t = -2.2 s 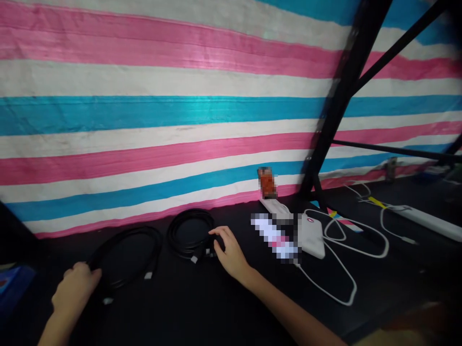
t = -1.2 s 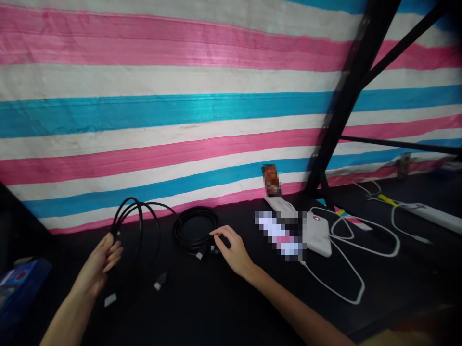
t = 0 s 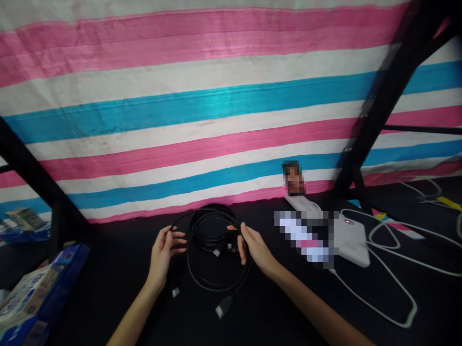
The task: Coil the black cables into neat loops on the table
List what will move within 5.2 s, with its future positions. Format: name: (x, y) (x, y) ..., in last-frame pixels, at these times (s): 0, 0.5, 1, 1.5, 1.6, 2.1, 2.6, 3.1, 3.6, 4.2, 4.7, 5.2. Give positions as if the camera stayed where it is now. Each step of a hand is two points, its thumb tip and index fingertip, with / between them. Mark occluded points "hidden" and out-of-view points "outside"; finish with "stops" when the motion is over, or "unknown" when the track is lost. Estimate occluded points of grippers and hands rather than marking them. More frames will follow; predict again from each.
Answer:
black HDMI cable: (213, 250) (194, 234) (194, 234) (210, 245) (209, 245) (212, 248) (216, 257) (213, 255) (202, 241) (206, 240) (207, 239) (213, 235)
left hand: (174, 232)/(175, 228) (121, 234)/(119, 237) (141, 230)/(150, 228) (182, 237)/(184, 233) (183, 238)/(184, 232) (191, 239)/(193, 235) (194, 243)/(194, 233) (188, 237)/(188, 250) (177, 234)/(179, 248) (181, 233)/(187, 234) (184, 235)/(189, 231) (192, 239)/(194, 241)
right hand: (241, 223)/(228, 228) (256, 212)/(245, 212) (253, 213)/(241, 214) (228, 237)/(226, 224) (225, 244)/(226, 223) (230, 238)/(227, 229) (235, 236)/(229, 220) (231, 236)/(230, 227) (221, 250)/(222, 257) (224, 241)/(223, 234) (229, 235)/(227, 221) (232, 230)/(230, 218)

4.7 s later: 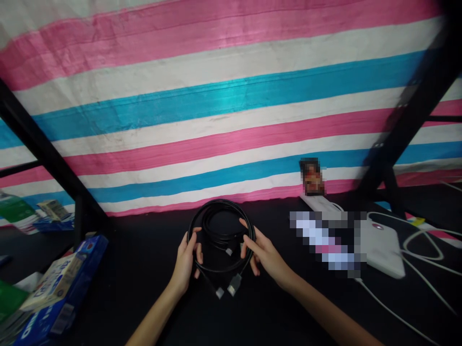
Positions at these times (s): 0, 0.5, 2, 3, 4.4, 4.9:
black HDMI cable: (220, 237) (226, 233) (224, 236) (221, 236) (224, 220) (224, 223)
left hand: (197, 232)/(201, 228) (205, 237)/(206, 239) (201, 232)/(210, 240) (203, 232)/(205, 240) (213, 241)/(199, 226) (196, 239)/(195, 235)
right hand: (244, 235)/(240, 220) (247, 230)/(244, 217) (243, 238)/(240, 237) (245, 240)/(242, 236) (249, 231)/(247, 219) (262, 234)/(256, 231)

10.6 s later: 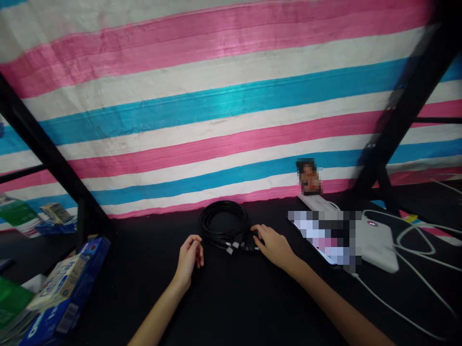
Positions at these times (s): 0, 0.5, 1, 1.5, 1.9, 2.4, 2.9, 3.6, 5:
black HDMI cable: (224, 223) (224, 223) (224, 223) (224, 223) (224, 223) (224, 223) (224, 223) (221, 222) (197, 231)
thick coil of black cable: (225, 226) (225, 226) (225, 226) (225, 226) (225, 226) (225, 226) (225, 226) (224, 225) (200, 233)
left hand: (201, 241)/(201, 241) (201, 241)/(201, 241) (202, 240)/(202, 241) (202, 240)/(201, 241) (202, 241)/(201, 241) (201, 241)/(201, 241) (204, 241)/(202, 231) (216, 250)/(220, 236) (208, 261)/(207, 243)
right hand: (257, 236)/(253, 232) (257, 236)/(252, 232) (257, 236)/(252, 232) (257, 236)/(252, 232) (257, 236)/(253, 232) (257, 236)/(253, 232) (257, 236)/(253, 230) (254, 239)/(245, 231) (247, 247)/(234, 243)

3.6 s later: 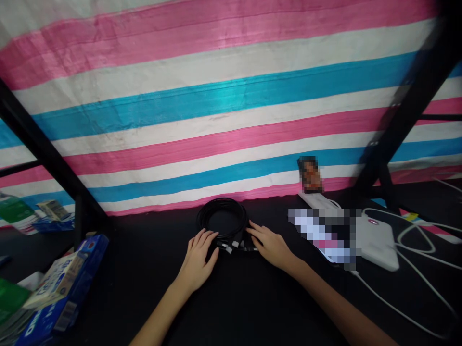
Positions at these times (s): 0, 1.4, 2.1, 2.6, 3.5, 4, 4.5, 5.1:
black HDMI cable: (222, 220) (197, 229) (161, 232) (150, 234) (149, 231) (150, 231) (149, 229) (133, 230)
thick coil of black cable: (224, 223) (200, 231) (163, 234) (152, 236) stops
left hand: (216, 248)/(220, 233) (208, 259)/(207, 241) (151, 257)/(158, 245) (138, 264)/(149, 245) (167, 232)/(163, 231) (168, 233)/(164, 234) (164, 231)/(161, 232) (142, 226)/(138, 226)
right hand: (255, 237)/(245, 229) (247, 245)/(234, 241) stops

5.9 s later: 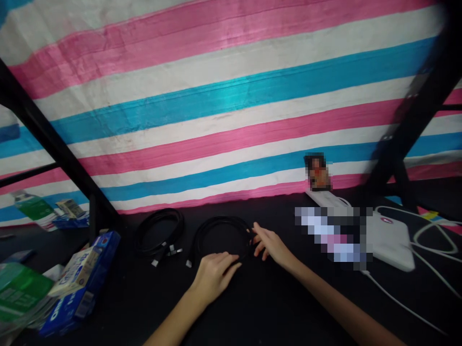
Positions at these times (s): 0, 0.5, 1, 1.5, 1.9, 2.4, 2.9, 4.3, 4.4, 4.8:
black HDMI cable: (222, 244) (224, 239) (241, 250) (226, 242) (217, 239) (221, 233) (220, 226) (240, 238) (240, 238) (226, 245)
left hand: (237, 264)/(241, 258) (209, 236)/(198, 218) (209, 235)/(208, 231) (189, 228)/(187, 224) (162, 228)/(164, 227) (159, 226)/(165, 229) (156, 225)/(164, 228) (211, 235)/(206, 225) (215, 237)/(210, 226) (204, 231)/(209, 232)
right hand: (254, 225)/(247, 231) (248, 230)/(244, 222) (261, 216)/(253, 223) (254, 227)/(247, 224) (263, 217)/(257, 212) (273, 210)/(270, 205) (276, 208)/(273, 202) (258, 221)/(256, 212) (259, 219)/(255, 211) (246, 234)/(244, 224)

